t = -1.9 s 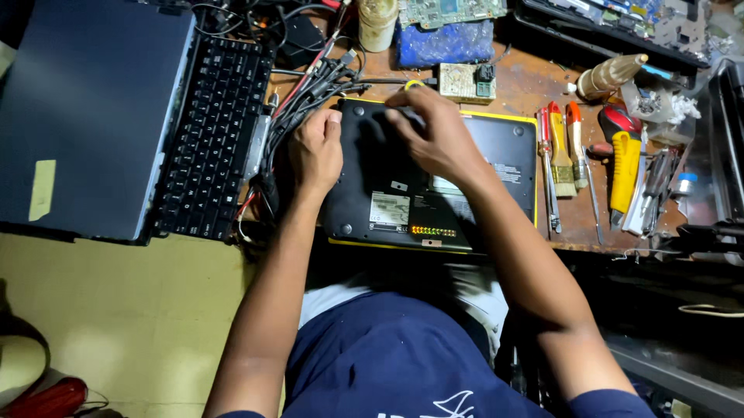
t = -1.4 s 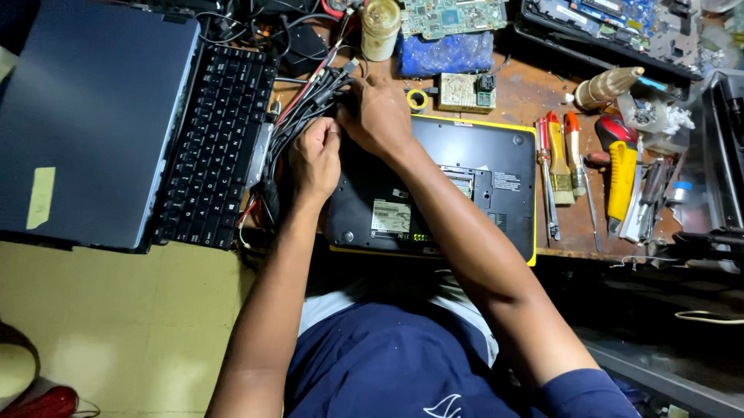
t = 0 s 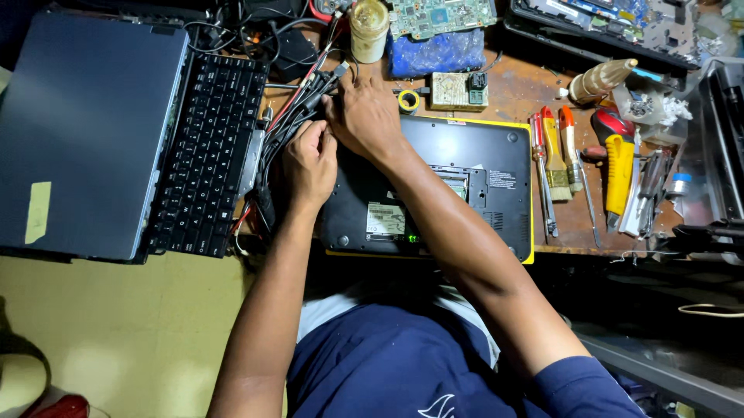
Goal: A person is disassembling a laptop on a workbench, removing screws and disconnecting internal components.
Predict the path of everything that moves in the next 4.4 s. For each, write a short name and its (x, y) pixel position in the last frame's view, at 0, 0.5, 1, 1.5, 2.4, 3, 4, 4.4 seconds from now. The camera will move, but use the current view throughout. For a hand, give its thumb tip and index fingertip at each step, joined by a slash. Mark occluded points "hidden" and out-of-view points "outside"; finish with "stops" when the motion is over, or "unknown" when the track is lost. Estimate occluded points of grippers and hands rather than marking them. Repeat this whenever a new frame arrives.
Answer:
right hand: (324, 95)/(343, 74) (389, 101)/(410, 108) (406, 97)/(436, 116) (450, 99)/(485, 128) (486, 102)/(511, 125) (488, 92)/(504, 127) (517, 89)/(523, 131) (543, 136)/(541, 129)

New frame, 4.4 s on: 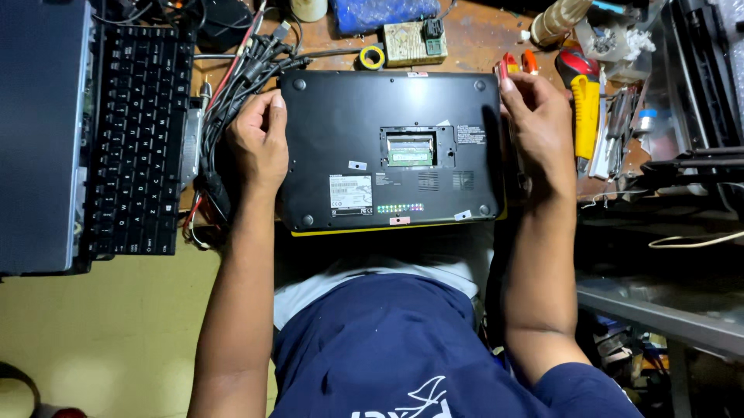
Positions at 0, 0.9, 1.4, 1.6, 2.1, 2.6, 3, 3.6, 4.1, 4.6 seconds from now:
black laptop bottom cover: (393, 150) (403, 146) (407, 145) (412, 148) (406, 146) (399, 135) (320, 95) (85, 107) (35, 134) (39, 140)
left hand: (276, 100)/(286, 100) (273, 103)/(284, 101) (272, 103)/(284, 104) (273, 103)/(283, 103) (269, 98)/(282, 113) (246, 132)/(233, 107) (123, 202)/(82, 172) (98, 329)/(94, 316) outside/(12, 284) (17, 316)/outside
right hand: (504, 84)/(501, 76) (491, 137)/(507, 110) (500, 136)/(497, 126) (506, 139)/(508, 110) (505, 142)/(500, 116) (533, 110)/(542, 101) (431, 88)/(420, 81) (143, 54)/(140, 68) (22, 117)/(46, 119) (106, 102)/(128, 103)

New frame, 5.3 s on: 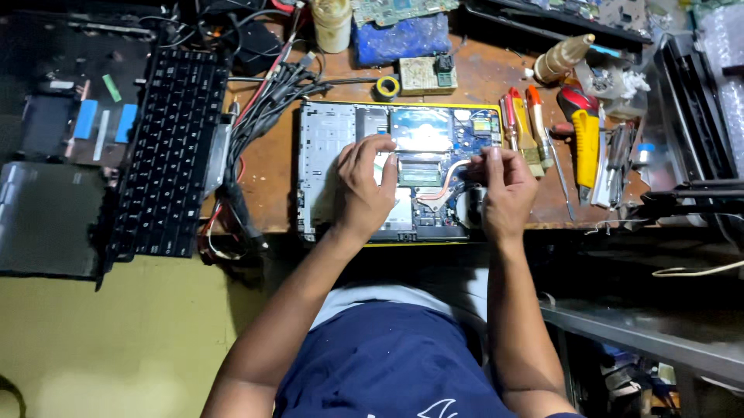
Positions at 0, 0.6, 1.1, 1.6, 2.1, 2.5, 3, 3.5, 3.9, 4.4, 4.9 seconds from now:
long black laptop battery: (407, 233) (407, 233) (407, 233) (407, 233) (370, 230) (369, 227) (370, 228) (369, 230) (434, 230) (441, 223) (428, 214)
left hand: (389, 156)/(393, 147) (394, 169)/(390, 158) (400, 173)/(399, 163) (425, 204)/(424, 197) (453, 227)/(438, 221) (448, 227)/(442, 224) (440, 218)/(435, 217) (440, 217)/(436, 217) (450, 233)/(439, 221) (445, 234)/(444, 214) (428, 226)/(429, 198)
right hand: (493, 149)/(483, 150) (480, 155)/(473, 153) (497, 156)/(487, 156) (504, 155)/(492, 156) (457, 203)/(458, 199) (451, 220)/(449, 216) (451, 219)/(449, 218) (449, 219)/(451, 220) (452, 219)/(457, 217) (506, 182)/(487, 191) (490, 188)/(479, 193)

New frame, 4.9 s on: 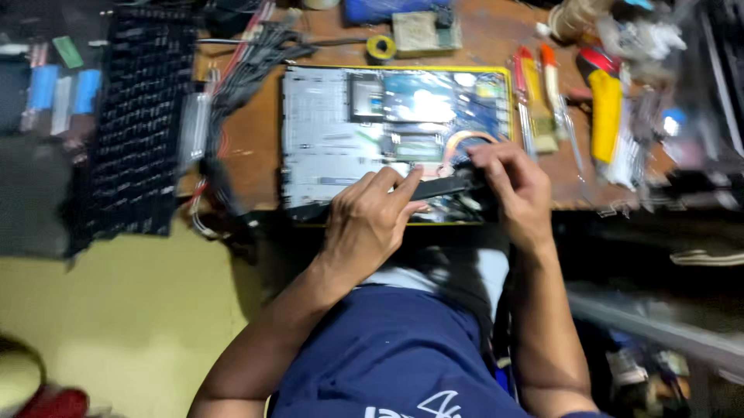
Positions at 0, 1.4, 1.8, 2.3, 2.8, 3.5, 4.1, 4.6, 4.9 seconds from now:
long black laptop battery: (418, 190) (152, 153) stops
left hand: (420, 203)/(421, 172) (431, 178)/(430, 166) (431, 189)/(430, 179) stops
right hand: (490, 159)/(479, 166) (505, 150)/(497, 146) (511, 153)/(503, 147) (507, 151)/(504, 148) (473, 158)/(476, 152) (473, 155)/(476, 160) stops

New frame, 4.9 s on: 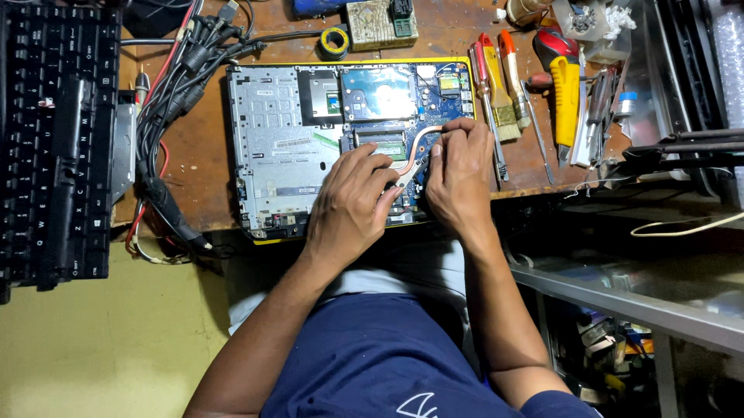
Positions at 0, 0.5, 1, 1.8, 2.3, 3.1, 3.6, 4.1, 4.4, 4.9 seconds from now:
red-handled screwdriver: (487, 104) (487, 104) (487, 104) (487, 104) (487, 104) (489, 99) (571, 131) (661, 158) (577, 185) (554, 194)
left hand: (402, 187)/(394, 178) (401, 188)/(395, 179) (403, 191)/(395, 178) (426, 230)/(423, 220) (446, 233)/(427, 213) (438, 231)/(426, 211) (430, 224)/(437, 204) (426, 224)/(428, 215) stops
right hand: (441, 145)/(440, 153) (425, 158)/(436, 158) (480, 198)/(485, 194) (455, 222)/(451, 222) (492, 164)/(505, 158) (502, 153)/(513, 150) (578, 130)/(572, 126) (594, 177)/(609, 140) (631, 175)/(605, 148) (616, 182)/(553, 194)

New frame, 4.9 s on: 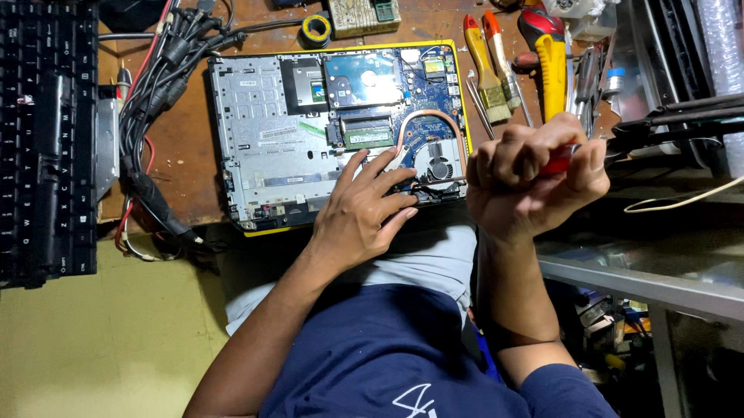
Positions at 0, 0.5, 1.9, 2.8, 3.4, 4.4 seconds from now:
red-handled screwdriver: (535, 166) (500, 145) (483, 151) (482, 155) (484, 155) (490, 153)
left hand: (414, 210)/(414, 202) (416, 208)/(416, 201) (430, 180)/(433, 179) (404, 161)/(418, 159) (401, 160)/(416, 155) (405, 164)/(415, 158)
right hand: (594, 150)/(536, 168) (549, 123)/(512, 137) (526, 151)/(469, 134) (447, 168)/(442, 169) (439, 170)/(439, 168) (445, 167)/(434, 157)

